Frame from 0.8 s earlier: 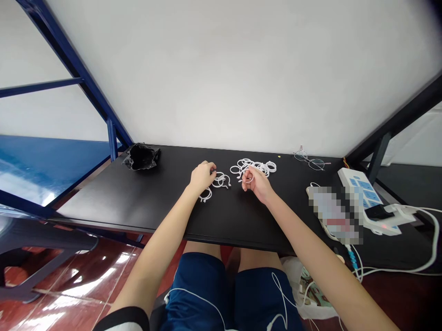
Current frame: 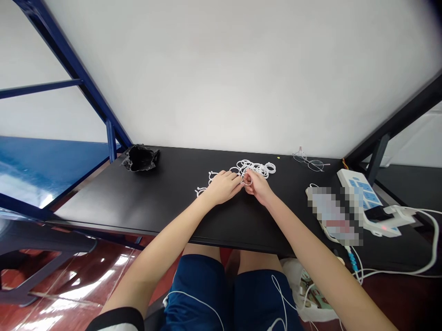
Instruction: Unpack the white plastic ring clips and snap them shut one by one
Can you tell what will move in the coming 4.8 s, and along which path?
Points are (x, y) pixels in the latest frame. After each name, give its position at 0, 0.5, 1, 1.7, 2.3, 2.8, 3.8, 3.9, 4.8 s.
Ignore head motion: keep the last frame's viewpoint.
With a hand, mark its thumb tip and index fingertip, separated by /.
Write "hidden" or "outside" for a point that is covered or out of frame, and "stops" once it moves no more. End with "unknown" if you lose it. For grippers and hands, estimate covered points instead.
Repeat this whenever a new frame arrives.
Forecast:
left hand: (243, 184)/(238, 185) (243, 186)/(238, 189) (243, 187)/(237, 191) (244, 188)/(237, 192) (238, 179)/(235, 181) (215, 172)/(212, 171) (233, 179)/(231, 174) (235, 179)/(233, 172) (237, 177)/(235, 177)
right hand: (245, 167)/(247, 178) (243, 168)/(245, 180) (242, 169)/(244, 181) (244, 170)/(243, 181) (248, 167)/(250, 172) (260, 164)/(263, 160) (231, 183)/(233, 180) (233, 180)/(235, 180) (236, 178)/(240, 176)

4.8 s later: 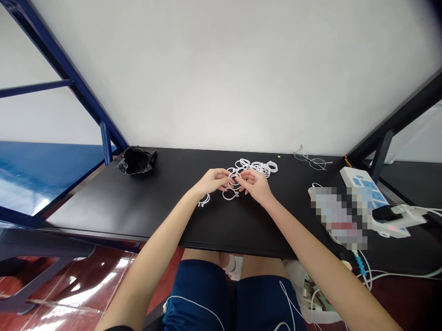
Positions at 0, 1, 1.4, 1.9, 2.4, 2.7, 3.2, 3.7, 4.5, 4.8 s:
white plastic ring clip: (229, 193) (229, 193) (229, 193) (229, 193) (229, 193) (229, 193) (229, 193) (209, 197) stops
white plastic ring clip: (235, 179) (248, 176) hidden hidden hidden hidden hidden hidden hidden hidden
white plastic ring clip: (230, 181) (214, 176) (208, 177) hidden hidden hidden (206, 179) stops
white plastic ring clip: (204, 200) (204, 200) (204, 200) (210, 192) (223, 180) (224, 178) (199, 188) stops
white plastic ring clip: hidden (202, 195) (202, 195) (212, 190) (230, 176) (235, 173) (231, 176) (231, 184) (230, 196) (231, 181)
left hand: (236, 178)/(234, 178) (216, 170)/(215, 174) (207, 172)/(206, 170) (215, 190)/(214, 189) (228, 174)/(223, 172) (227, 178)/(226, 177) (213, 184)/(207, 191) (207, 184)/(200, 191) (228, 181)/(226, 182) (229, 176)/(227, 179)
right hand: (235, 179)/(239, 176) (244, 172)/(247, 172) (234, 182)/(234, 177) (228, 188)/(225, 183) (235, 180)/(235, 175) (241, 172)/(243, 169) (234, 179)/(235, 175) (223, 196)/(218, 196) (236, 202)/(238, 194) (239, 186)/(240, 187)

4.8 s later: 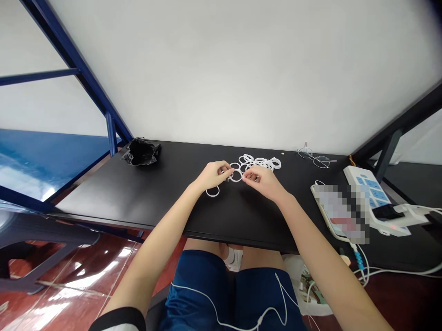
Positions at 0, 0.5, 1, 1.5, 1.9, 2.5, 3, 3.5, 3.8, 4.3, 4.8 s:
white plastic ring clip: (228, 175) (228, 175) (228, 175) (228, 175) (231, 183) (233, 183) (233, 175) (234, 175) (233, 175) (233, 175) (234, 170)
white plastic ring clip: (235, 176) (235, 175) (247, 159) (261, 165) hidden hidden hidden hidden hidden hidden hidden
left hand: (234, 170)/(231, 173) (236, 166)/(235, 177) (226, 157)/(229, 163) (227, 172)/(225, 171) (226, 177)/(231, 175) (230, 179)/(233, 180) (227, 172)/(229, 172) (228, 172)/(230, 172) (227, 173)/(230, 173) (227, 173)/(230, 173) (228, 170)/(230, 167)
right hand: (243, 180)/(244, 182) (237, 180)/(238, 184) (253, 166)/(253, 167) (264, 162)/(264, 163) (246, 171)/(245, 174) (238, 178)/(238, 181) (233, 183)/(241, 188) (235, 182)/(244, 191) (234, 182)/(244, 191) (235, 181)/(242, 192) (242, 176)/(239, 169)

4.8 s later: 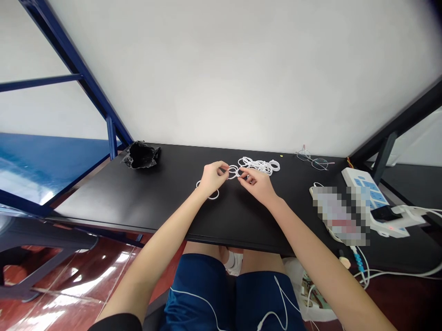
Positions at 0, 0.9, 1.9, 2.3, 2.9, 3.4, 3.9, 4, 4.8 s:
white plastic ring clip: hidden (215, 176) (229, 179) (229, 179) (234, 175) (234, 178) (234, 178) (234, 178) hidden
white plastic ring clip: (202, 186) (202, 186) (202, 186) (202, 186) (202, 186) (207, 185) (211, 173) (216, 170) (231, 177)
left hand: (227, 172)/(229, 170) (211, 173)/(214, 174) (232, 175)/(231, 174) (232, 174)/(230, 172) (219, 169)/(222, 165) (206, 182)/(216, 179) (206, 171)/(210, 169) (211, 168)/(215, 166) (227, 173)/(231, 173)
right hand: (241, 178)/(238, 172) (244, 176)/(241, 166) (236, 183)/(236, 185) (236, 183)/(235, 186) (242, 178)/(241, 179) (242, 180)/(241, 180) (242, 177)/(241, 177) (239, 179)/(239, 178) (235, 183)/(239, 190)

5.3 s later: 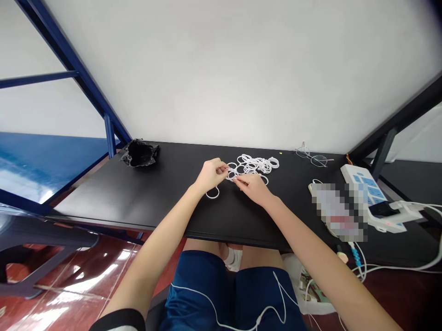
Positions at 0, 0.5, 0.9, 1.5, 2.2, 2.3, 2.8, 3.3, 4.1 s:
white plastic ring clip: (213, 192) (213, 192) (213, 191) (226, 178) (234, 181) (234, 182) (234, 180) (230, 175) (229, 177)
left hand: (227, 171)/(230, 171) (218, 170)/(221, 170) (218, 168)/(219, 170) (231, 167)/(229, 177) (241, 173)/(239, 184) (242, 173)/(238, 184) (241, 171)/(236, 183) (236, 166)/(231, 179) (235, 173)/(234, 180)
right hand: (234, 180)/(240, 190) (251, 164)/(251, 175) (219, 196)/(216, 192) (229, 182)/(227, 184) (237, 175)/(248, 187) (237, 176)/(249, 187) (238, 176)/(248, 187) (237, 176)/(238, 180) (234, 179)/(239, 186)

